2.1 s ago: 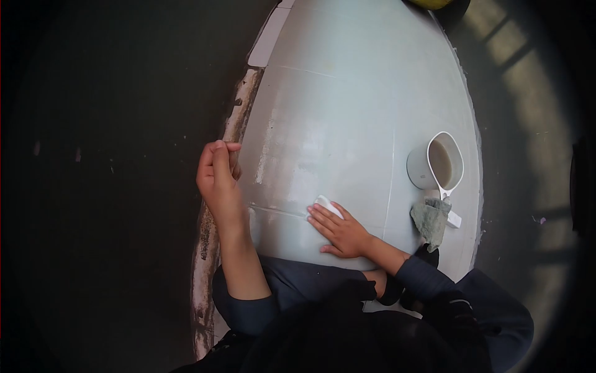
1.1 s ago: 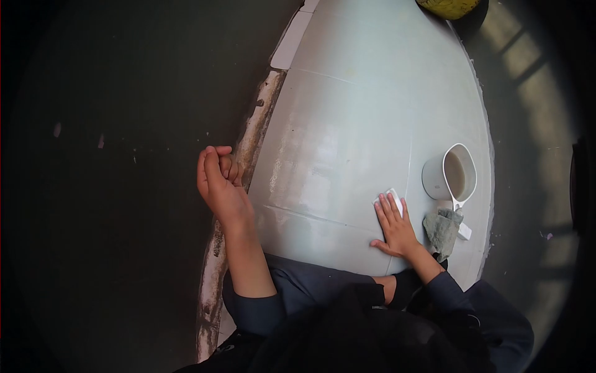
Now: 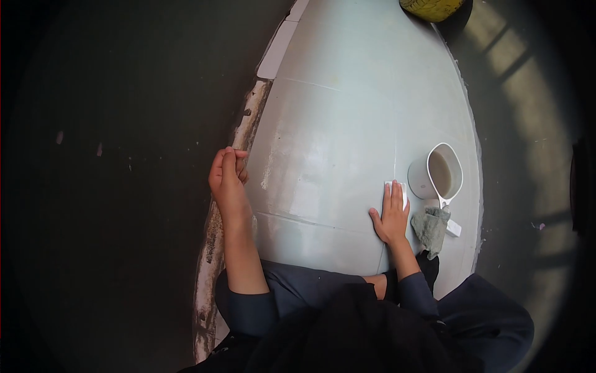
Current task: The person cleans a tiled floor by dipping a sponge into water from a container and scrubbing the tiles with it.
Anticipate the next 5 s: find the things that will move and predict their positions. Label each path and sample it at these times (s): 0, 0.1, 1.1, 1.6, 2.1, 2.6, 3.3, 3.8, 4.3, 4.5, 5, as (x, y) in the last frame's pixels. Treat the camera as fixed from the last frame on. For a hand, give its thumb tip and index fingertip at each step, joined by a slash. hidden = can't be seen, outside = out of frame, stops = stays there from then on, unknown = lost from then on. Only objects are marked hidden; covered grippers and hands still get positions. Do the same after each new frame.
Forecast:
small white cleaning pad: (396, 194) (388, 194) (275, 176) (267, 139) (309, 172) (354, 208) (396, 117) (390, 175) (392, 117) (394, 127) (391, 183)
left hand: (228, 146)/(241, 154) (229, 145)/(242, 153) (244, 141)/(256, 148) (263, 146)/(274, 157) (263, 144)/(274, 156) unknown
right hand: (369, 206)/(389, 182) (359, 209)/(380, 183) (263, 213)/(263, 177) (258, 167)/(259, 136) unknown

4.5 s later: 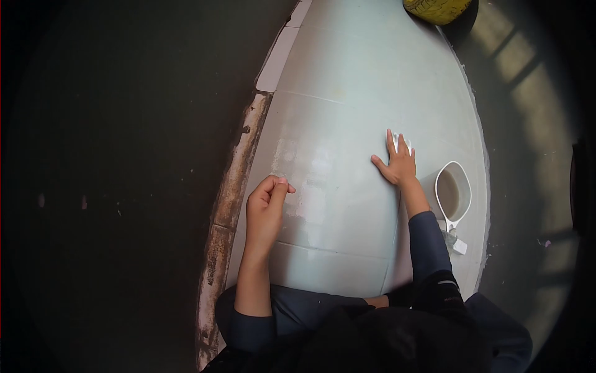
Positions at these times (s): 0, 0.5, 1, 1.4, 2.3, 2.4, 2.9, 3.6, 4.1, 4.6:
small white cleaning pad: (401, 145) (397, 206) (401, 127) (400, 191) (400, 151) (399, 161) (379, 228) (384, 171) (376, 216) (385, 126)
right hand: (373, 156)/(389, 129) (365, 224)/(385, 191) (373, 132)/(389, 111) (371, 210)/(388, 176) (373, 160)/(388, 136) (371, 175)/(386, 147) (351, 242)/(365, 211) (360, 188)/(375, 159) (350, 235)/(361, 206) (361, 131)/(375, 114)

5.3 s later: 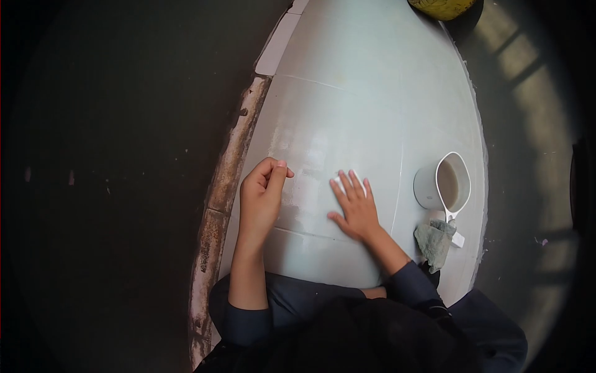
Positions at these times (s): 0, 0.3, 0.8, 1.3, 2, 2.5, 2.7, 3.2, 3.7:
small white cleaning pad: (348, 186) (347, 202) (344, 228) (342, 95) (306, 89) (279, 86) (270, 118) (260, 223) (258, 175)
left hand: (282, 160)/(290, 176) (287, 155)/(293, 171) (286, 156)/(293, 172) (282, 155)/(289, 170) (170, 178)/(208, 172) (158, 181)/(197, 169) (160, 176)/(201, 165) unknown

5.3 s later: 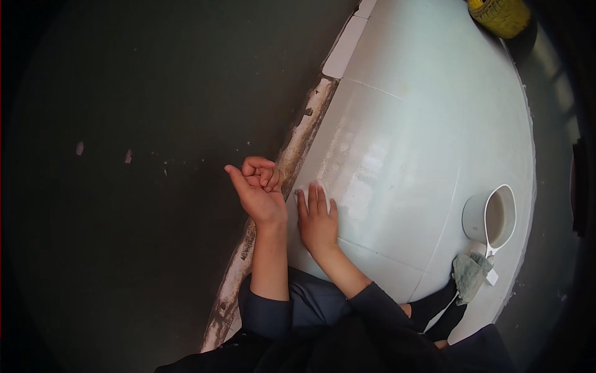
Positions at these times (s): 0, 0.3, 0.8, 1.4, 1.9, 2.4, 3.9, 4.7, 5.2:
small white cleaning pad: (313, 194) (317, 184) (322, 146) (323, 144) (333, 139) (336, 149) (353, 93) (338, 122) (310, 162)
left hand: (223, 163)/(266, 166) (232, 161)/(272, 167) (259, 150)/(294, 162) (261, 143)/(292, 155) (273, 142)/(302, 158) (276, 142)/(306, 159) (276, 139)/(308, 156) (252, 140)/(290, 151) (232, 141)/(273, 146)
right hand: (302, 208)/(303, 186) (308, 199)/(310, 176) (311, 166)/(314, 144) (313, 163)/(315, 142) (322, 155)/(324, 134) (326, 162)/(328, 140) (342, 99)/(346, 85) (328, 133)/(330, 115) (304, 181)/(302, 159)

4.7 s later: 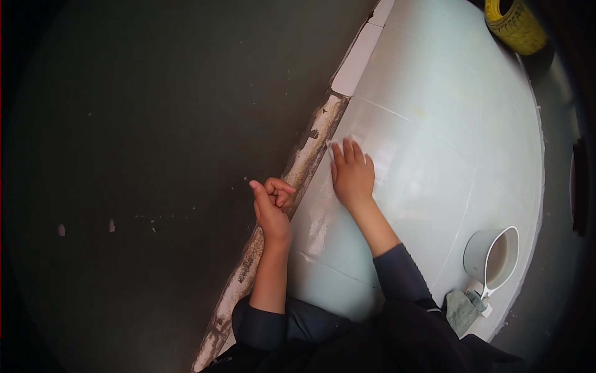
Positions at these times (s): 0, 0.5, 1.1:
small white cleaning pad: (345, 149) (312, 192) (300, 210)
left hand: (248, 178)/(289, 191) (226, 182)/(270, 188) (214, 198)/(262, 204)
right hand: (334, 161)/(336, 141) (305, 211)/(304, 188) (293, 228)/(292, 209)

